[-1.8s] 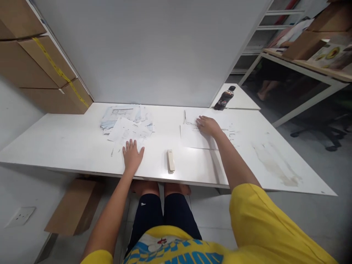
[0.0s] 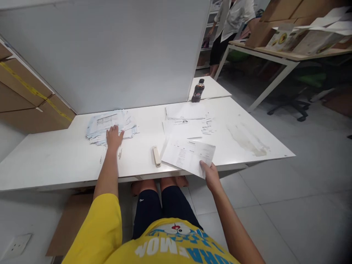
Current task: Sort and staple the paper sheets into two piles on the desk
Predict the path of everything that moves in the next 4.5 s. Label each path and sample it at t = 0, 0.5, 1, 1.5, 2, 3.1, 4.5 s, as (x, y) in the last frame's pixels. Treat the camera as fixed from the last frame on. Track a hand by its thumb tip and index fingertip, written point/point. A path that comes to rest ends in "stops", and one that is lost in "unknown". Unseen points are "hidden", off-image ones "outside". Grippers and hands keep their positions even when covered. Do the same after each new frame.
white form with table and stamp: (108, 122) (112, 126) (124, 129) (180, 159) (217, 155) (196, 154) (179, 174)
left hand: (122, 131)/(118, 127) (122, 133)/(121, 128) (128, 141)/(130, 133) (190, 180)/(198, 172) (178, 151)/(161, 136) (169, 165)/(170, 161) (161, 151)/(163, 146)
right hand: (200, 161)/(199, 159) (199, 160)/(199, 158) (200, 161)/(200, 159) (201, 165)/(191, 161) (224, 156)/(222, 153) (212, 157)/(209, 157) (199, 171)/(192, 166)

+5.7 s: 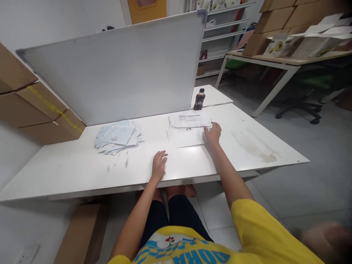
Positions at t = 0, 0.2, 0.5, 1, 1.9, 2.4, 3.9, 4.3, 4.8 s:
light blue sheets with red stamp: (117, 135) (117, 135) (117, 135) (123, 143) (141, 182) (132, 177) (139, 188) (139, 189) (154, 171)
left hand: (164, 157)/(168, 155) (167, 158)/(169, 155) (152, 150)/(149, 142) (128, 156)/(130, 152) (149, 197)/(154, 189) (148, 188)/(149, 176) (149, 203)/(155, 191) (144, 204)/(152, 193) (147, 176)/(130, 164)
right hand: (206, 125)/(211, 122) (214, 142)/(215, 138) (201, 160)/(204, 153) (202, 162)/(201, 157) (162, 187)/(163, 191) (158, 183)/(157, 185) (162, 193)/(158, 191) (158, 196)/(156, 191) (177, 175)/(174, 175)

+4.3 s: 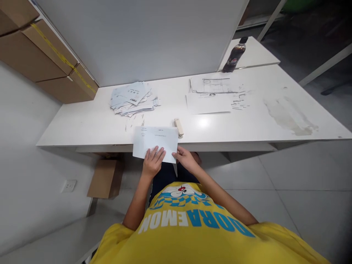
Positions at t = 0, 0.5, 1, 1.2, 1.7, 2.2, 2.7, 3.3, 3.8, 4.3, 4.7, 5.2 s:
light blue sheets with red stamp: (156, 143) (171, 128) (174, 142) (180, 150) (194, 147) (209, 140) (210, 139) (211, 139) (208, 143) (237, 52) (215, 80) (215, 80)
PONY testing report sheets: (133, 95) (133, 95) (133, 95) (133, 95) (133, 95) (133, 95) (133, 95) (133, 95) (133, 95) (133, 95) (133, 95) (144, 104)
left hand: (157, 158)/(165, 150) (161, 136)/(145, 123) (153, 149)/(154, 147) (162, 153)/(163, 153) (175, 150)/(177, 151) (186, 145)/(187, 148) (185, 145)/(185, 148) (186, 145)/(185, 147) (182, 145)/(186, 148) (144, 108)/(139, 99) (143, 111)/(143, 106) (135, 101)/(123, 96)
right hand: (171, 152)/(169, 148) (191, 136)/(187, 137) (196, 146)/(195, 139) (200, 154)/(201, 147) (217, 152)/(217, 148) (194, 139)/(188, 133) (183, 134)/(178, 135) (184, 137)/(178, 135) (215, 149)/(201, 143) (223, 73)/(224, 68) (207, 102)/(210, 95) (209, 116)/(216, 110)

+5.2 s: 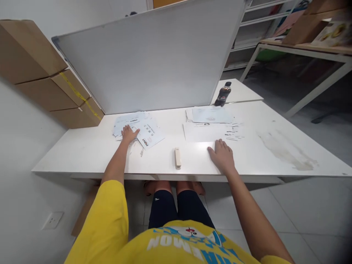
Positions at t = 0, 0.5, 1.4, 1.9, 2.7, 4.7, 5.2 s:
left hand: (139, 130)/(129, 125) (138, 131)/(131, 127) (141, 139)/(135, 132) (146, 145)/(140, 136) (144, 137)/(132, 136) unknown

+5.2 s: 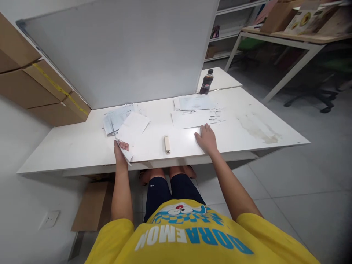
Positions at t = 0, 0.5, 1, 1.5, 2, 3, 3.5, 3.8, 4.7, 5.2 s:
PONY testing report sheets: hidden hidden (162, 149) (170, 146) (169, 146) (172, 148) (176, 147) (178, 148) (185, 167) (188, 158)
right hand: (196, 133)/(202, 126) (202, 131)/(201, 125) (182, 152)/(178, 152) (188, 147)/(190, 143) (189, 148)/(188, 146) (187, 149)/(188, 146) (189, 151)/(191, 148) (192, 151)/(193, 149) (203, 166)/(201, 160) (206, 162)/(208, 156)

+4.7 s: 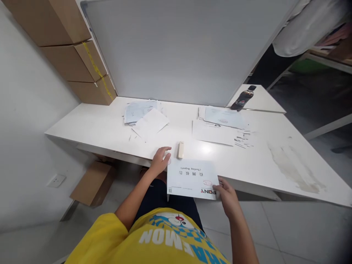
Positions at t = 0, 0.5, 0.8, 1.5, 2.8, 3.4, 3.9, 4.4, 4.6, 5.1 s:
PONY testing report sheets: (193, 178) (199, 170) (200, 169) (228, 145) (225, 115) stops
blank white sheets: (150, 124) (150, 124) (150, 124) (150, 124) (150, 124) (154, 130) (154, 143) (156, 142) (164, 138) (196, 144)
left hand: (169, 153)/(172, 148) (180, 158)/(185, 151) (182, 161)/(185, 152) (186, 156)/(186, 139) (146, 129)/(143, 124) (149, 132)/(146, 121) (150, 141)/(145, 131) (151, 140)/(148, 133) (150, 135)/(151, 129) (166, 138)/(167, 132)
right hand: (213, 184)/(212, 177) (218, 181)/(222, 175) (219, 178)/(221, 173) (252, 154)/(253, 147) unknown

